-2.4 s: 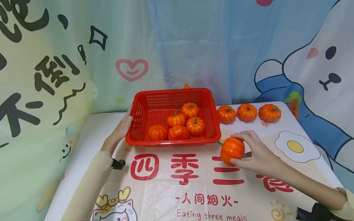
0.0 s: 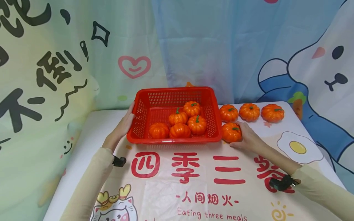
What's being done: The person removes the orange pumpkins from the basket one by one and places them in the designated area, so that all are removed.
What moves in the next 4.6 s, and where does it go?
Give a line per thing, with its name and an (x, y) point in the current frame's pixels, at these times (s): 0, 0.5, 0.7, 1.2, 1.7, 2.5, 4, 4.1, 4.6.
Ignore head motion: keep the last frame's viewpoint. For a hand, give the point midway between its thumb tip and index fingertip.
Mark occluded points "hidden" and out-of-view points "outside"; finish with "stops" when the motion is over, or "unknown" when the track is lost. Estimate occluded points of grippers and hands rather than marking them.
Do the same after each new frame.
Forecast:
small orange pumpkin: (159, 131) (159, 131) (159, 131) (159, 131) (159, 131) (157, 131) (218, 156) (223, 155) (232, 153)
right hand: (235, 133) (237, 130) (233, 136) (227, 143) (194, 137) (157, 124) (219, 152) (224, 150) (233, 149)

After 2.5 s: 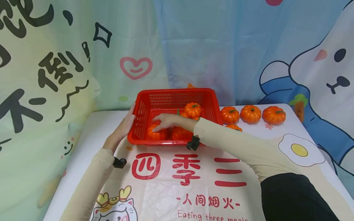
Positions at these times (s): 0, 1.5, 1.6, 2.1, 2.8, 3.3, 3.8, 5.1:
small orange pumpkin: (158, 132) (220, 158) (225, 157) (234, 155) (261, 136) (265, 130) (264, 127) (256, 134)
right hand: (158, 125) (221, 154) (226, 152) (235, 151) (261, 131) (264, 125) (266, 122) (262, 137)

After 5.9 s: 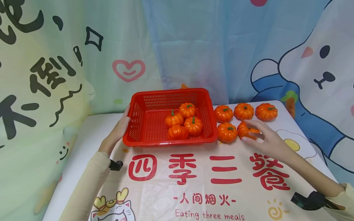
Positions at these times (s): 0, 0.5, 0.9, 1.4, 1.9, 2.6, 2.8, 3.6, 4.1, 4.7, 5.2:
small orange pumpkin: (174, 120) (174, 120) (174, 120) (174, 120) (173, 119) (173, 113) (186, 131) (251, 134) (277, 130) stops
right hand: (245, 129) (232, 137) (222, 138) (184, 115) (175, 116) (179, 112) (193, 127) (258, 134) (281, 129) (280, 131) (283, 123)

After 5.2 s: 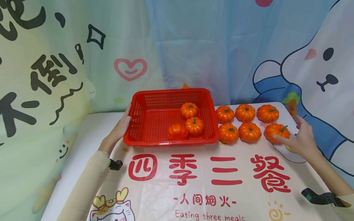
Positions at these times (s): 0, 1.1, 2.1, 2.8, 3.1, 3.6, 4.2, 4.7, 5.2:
small orange pumpkin: (177, 132) (177, 132) (177, 132) (191, 145) (208, 163) (223, 171) (229, 154) stops
right hand: (284, 124) (215, 137) (175, 128) (193, 142) (211, 157) (224, 165) (230, 158) (232, 161) (236, 158)

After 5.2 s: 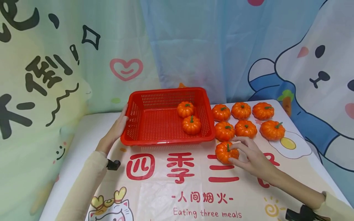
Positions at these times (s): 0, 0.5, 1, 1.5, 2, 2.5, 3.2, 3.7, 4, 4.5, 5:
small orange pumpkin: (185, 109) (185, 109) (185, 109) (185, 109) (183, 109) (183, 107) (185, 111) (214, 137) (242, 137) (252, 150) (250, 151)
right hand: (232, 155) (224, 162) (208, 133) (189, 107) (187, 108) (187, 105) (191, 110) (219, 135) (246, 137) (254, 148) (253, 148)

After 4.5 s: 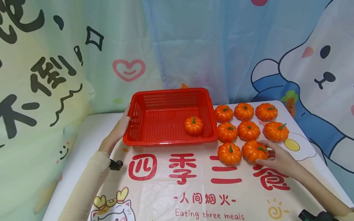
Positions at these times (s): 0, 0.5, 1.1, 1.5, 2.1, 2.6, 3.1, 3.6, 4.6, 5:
small orange pumpkin: (194, 126) (194, 126) (194, 126) (194, 126) (194, 126) (193, 126) (192, 126) (191, 126) (195, 120) (213, 127)
right hand: (257, 150) (256, 150) (259, 147) (249, 148) (228, 147) (197, 123) (193, 123) (193, 124) (198, 119) (213, 124)

